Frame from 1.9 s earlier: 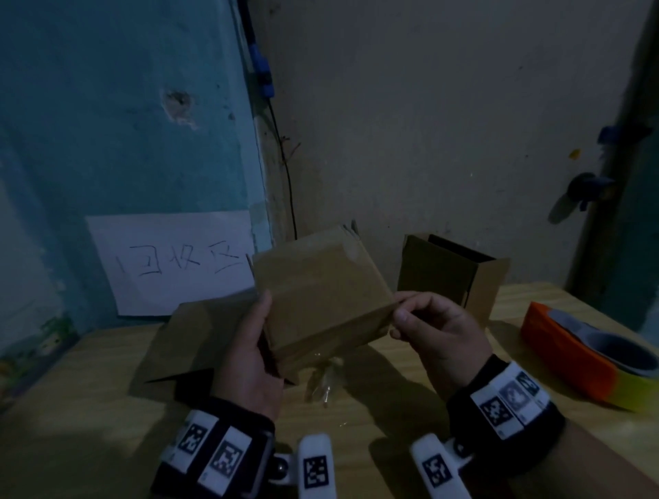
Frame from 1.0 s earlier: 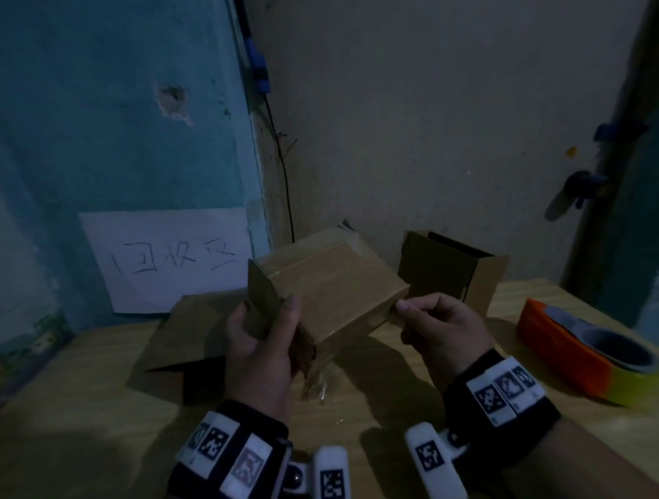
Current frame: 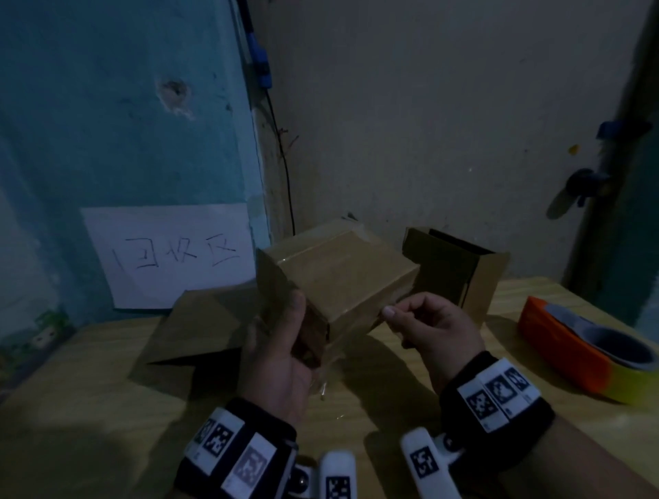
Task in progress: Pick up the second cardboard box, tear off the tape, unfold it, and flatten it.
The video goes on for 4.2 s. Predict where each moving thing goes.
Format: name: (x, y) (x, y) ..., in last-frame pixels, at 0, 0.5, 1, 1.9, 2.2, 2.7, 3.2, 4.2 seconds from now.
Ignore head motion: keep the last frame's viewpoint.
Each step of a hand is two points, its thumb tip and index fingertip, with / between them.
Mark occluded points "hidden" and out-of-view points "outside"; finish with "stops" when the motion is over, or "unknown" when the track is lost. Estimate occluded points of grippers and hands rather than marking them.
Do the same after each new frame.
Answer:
brown cardboard box: (336, 285) (339, 287) (320, 289) (304, 265) (310, 264) (287, 280) (304, 288) (335, 310)
strip of clear tape: (383, 315) (371, 328) (373, 315) (393, 311) (405, 302) (410, 283) (397, 284) (433, 304)
left hand: (304, 292)/(284, 289) (315, 305)/(301, 296) (318, 307)/(296, 294) (301, 297)/(267, 282) (298, 292)/(290, 283) (280, 301)/(282, 286) (298, 293)/(294, 284) (336, 320)/(317, 298)
right hand: (387, 310)/(393, 314) (373, 346)/(376, 344) (377, 330)/(381, 328) (408, 299)/(415, 315) (415, 294)/(397, 300) (439, 275)/(422, 280) (403, 303)/(406, 271) (449, 270)/(433, 282)

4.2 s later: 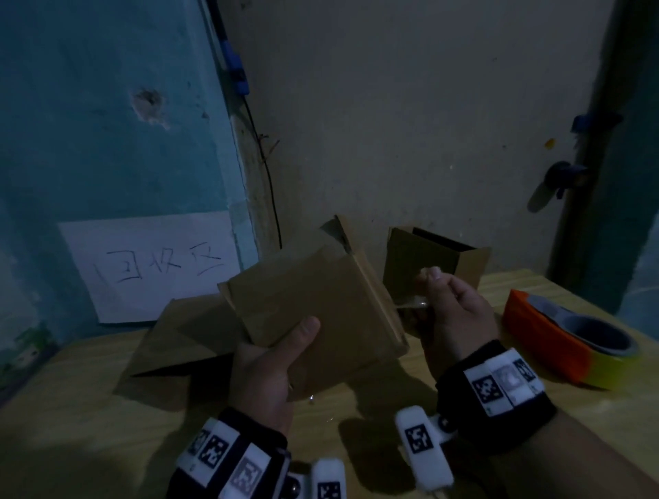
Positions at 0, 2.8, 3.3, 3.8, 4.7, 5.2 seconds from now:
brown cardboard box: (317, 314) (341, 295) (344, 291) (343, 292) (346, 292) (325, 303)
left hand: (316, 324)/(300, 303) (286, 312)/(306, 309) (317, 331)/(290, 292) (315, 325)/(280, 289) (314, 315)/(282, 276) (321, 327)/(268, 310)
right hand: (429, 268)/(413, 281) (375, 322)/(395, 284) (377, 323)/(396, 284) (374, 330)/(396, 288) (390, 312)/(396, 282) (380, 312)/(378, 284)

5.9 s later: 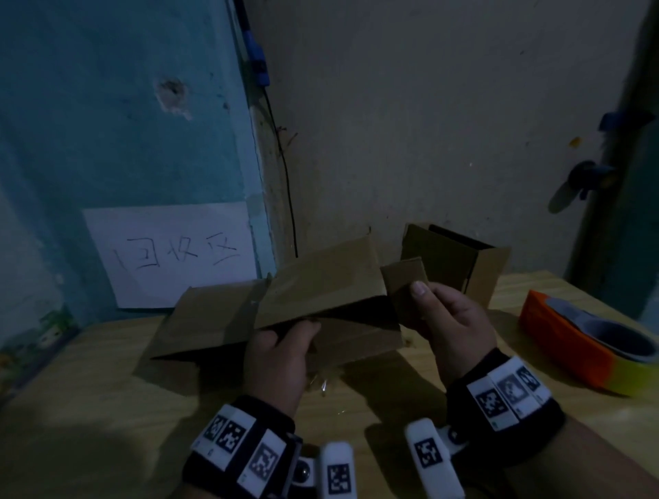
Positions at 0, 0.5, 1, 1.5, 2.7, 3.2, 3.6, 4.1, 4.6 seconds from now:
brown cardboard box: (335, 300) (370, 287) (354, 302) (349, 300) (377, 310) (386, 299) (305, 256) (220, 314) (233, 319)
left hand: (315, 320)/(313, 324) (308, 327)/(317, 318) (305, 296)/(285, 284) (315, 298)/(295, 280) (330, 321)/(271, 287) (324, 315)/(299, 274) (244, 289)/(244, 268) (167, 332)/(164, 324) (180, 335)/(155, 353)
right hand: (418, 283)/(397, 288) (475, 256)/(433, 266) (430, 287)/(416, 266) (417, 283)/(403, 279) (479, 265)/(395, 281) (463, 256)/(421, 264) (462, 256)/(408, 270) (448, 264)/(405, 277) (450, 261)/(406, 274)

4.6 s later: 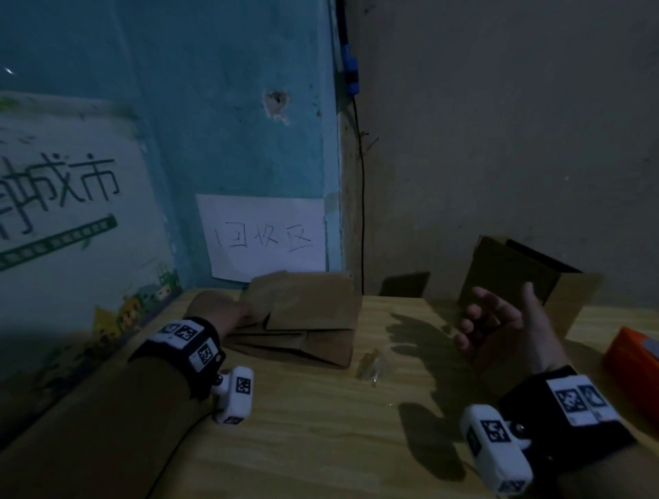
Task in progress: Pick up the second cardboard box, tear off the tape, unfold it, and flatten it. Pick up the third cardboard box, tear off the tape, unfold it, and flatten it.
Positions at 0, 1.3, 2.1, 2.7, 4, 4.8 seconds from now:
brown cardboard box: (301, 302) (302, 289) stops
brown cardboard box: (527, 283) (527, 283) (534, 288) (503, 250) (411, 275) (377, 256)
left hand: (258, 307)/(239, 318) (310, 258)/(344, 275) (321, 270)/(354, 281) (331, 273)/(359, 276) (355, 273)/(374, 282) (369, 282)/(363, 283)
right hand: (523, 280)/(472, 286) (613, 268)/(582, 275) (520, 298)/(611, 288) (552, 277)/(524, 284) (513, 276)/(484, 282) (421, 323)/(440, 290)

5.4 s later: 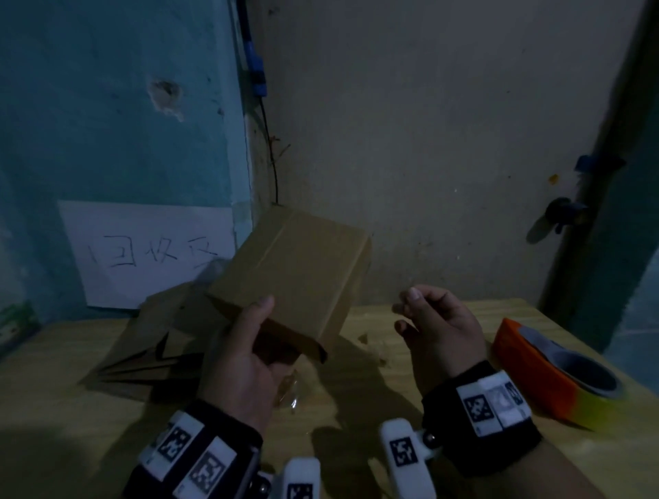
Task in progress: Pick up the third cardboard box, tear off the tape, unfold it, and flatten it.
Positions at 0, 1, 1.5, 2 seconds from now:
brown cardboard box: (293, 280) (310, 290) stops
left hand: (268, 294)/(267, 298) (266, 303)/(281, 305) unknown
right hand: (406, 295)/(410, 294) (384, 313)/(392, 294) (407, 301)/(413, 299) (392, 308)/(396, 312)

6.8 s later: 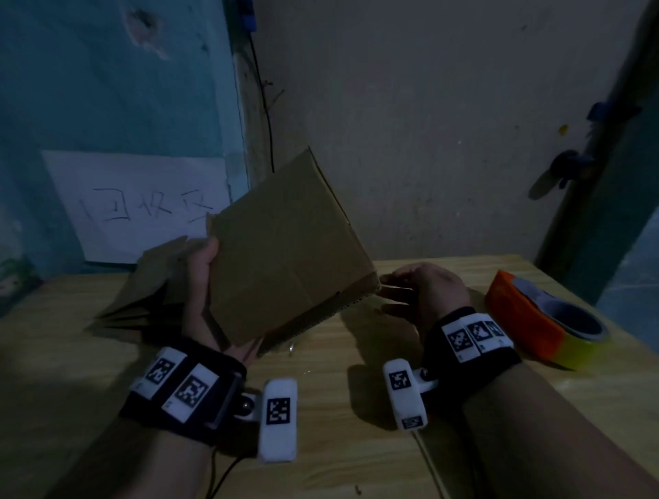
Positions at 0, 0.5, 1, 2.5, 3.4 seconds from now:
brown cardboard box: hidden hidden (315, 266) (327, 262) (331, 264)
right hand: (407, 278)/(391, 279) (396, 263)/(391, 265) (428, 230)/(396, 230) (378, 270)/(381, 245) (399, 257)/(383, 254)

